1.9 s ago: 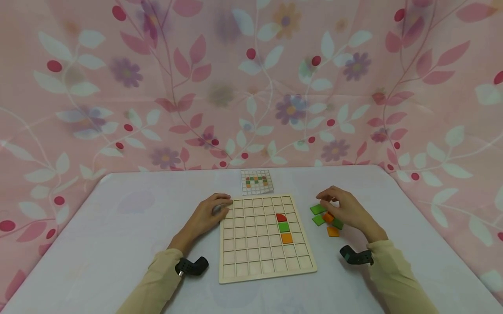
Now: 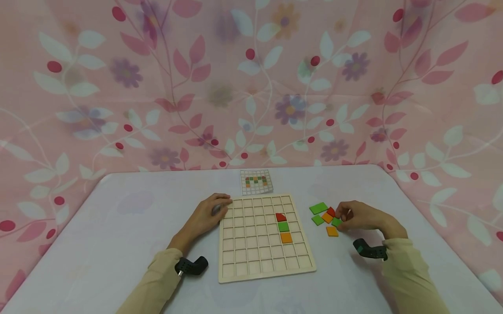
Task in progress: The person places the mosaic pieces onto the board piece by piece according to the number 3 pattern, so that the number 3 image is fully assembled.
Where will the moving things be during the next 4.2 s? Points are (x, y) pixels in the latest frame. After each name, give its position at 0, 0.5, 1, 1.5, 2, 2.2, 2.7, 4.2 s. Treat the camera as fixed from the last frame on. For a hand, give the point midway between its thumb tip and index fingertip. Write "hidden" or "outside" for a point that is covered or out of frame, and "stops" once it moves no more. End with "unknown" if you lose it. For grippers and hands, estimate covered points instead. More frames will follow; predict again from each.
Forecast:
green square tile: (336, 222) (336, 222) (333, 219) (323, 215) (311, 213) (308, 213) (300, 213) (279, 214)
right hand: (336, 226) (337, 227) (333, 222) (323, 219) (311, 217) (308, 217) (299, 216) (277, 217)

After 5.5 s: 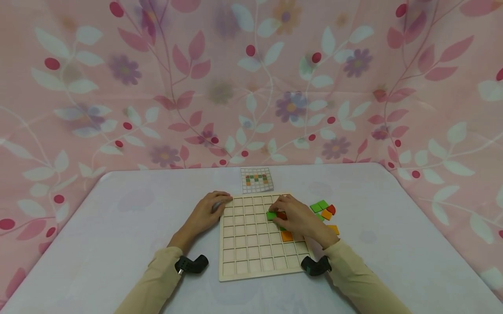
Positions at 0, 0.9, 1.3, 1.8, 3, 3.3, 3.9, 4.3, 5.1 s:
right hand: (269, 217) (269, 219) (269, 219) (270, 218) (301, 201) (310, 203) (322, 212) (325, 216) (325, 217)

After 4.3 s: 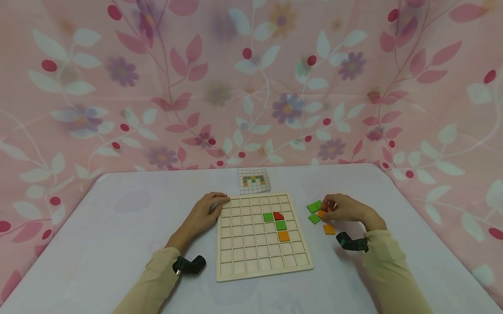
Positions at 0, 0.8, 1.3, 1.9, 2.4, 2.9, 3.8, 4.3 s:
orange square tile: (322, 215) (323, 213) (319, 208) (308, 206) (298, 203) (291, 204) (268, 211) (262, 212)
right hand: (321, 216) (322, 217) (318, 210) (307, 210) (297, 206) (288, 207) (267, 215) (259, 217)

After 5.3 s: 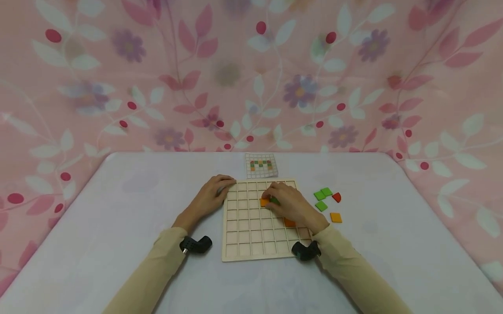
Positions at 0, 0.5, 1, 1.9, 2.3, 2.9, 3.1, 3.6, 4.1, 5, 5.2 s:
right hand: (262, 204) (261, 203) (261, 203) (261, 204) (263, 203) (276, 191) (284, 186) (316, 176) (326, 182) (323, 192) (323, 190)

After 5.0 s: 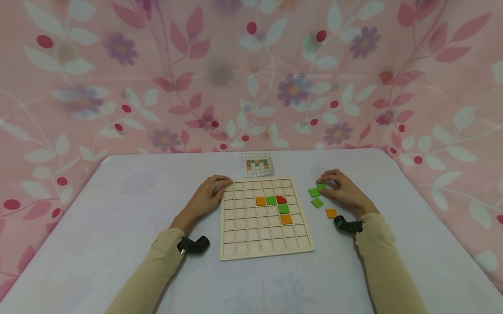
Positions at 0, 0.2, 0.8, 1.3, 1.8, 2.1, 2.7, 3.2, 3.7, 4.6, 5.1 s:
green square tile: (321, 187) (322, 186) (323, 183) (324, 181) (322, 179) (317, 176) (294, 181) (280, 189) (273, 196) (264, 208) (262, 210)
right hand: (318, 189) (318, 187) (319, 183) (320, 182) (319, 180) (313, 177) (290, 184) (278, 193) (269, 200) (258, 212) (257, 213)

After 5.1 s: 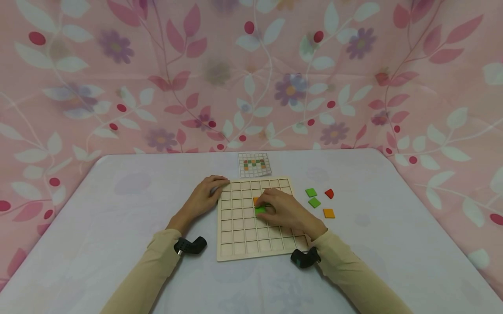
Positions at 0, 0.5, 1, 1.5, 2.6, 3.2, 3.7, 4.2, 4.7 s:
right hand: (255, 214) (255, 214) (254, 215) (254, 215) (255, 213) (255, 213) (256, 212) (263, 205) (277, 191)

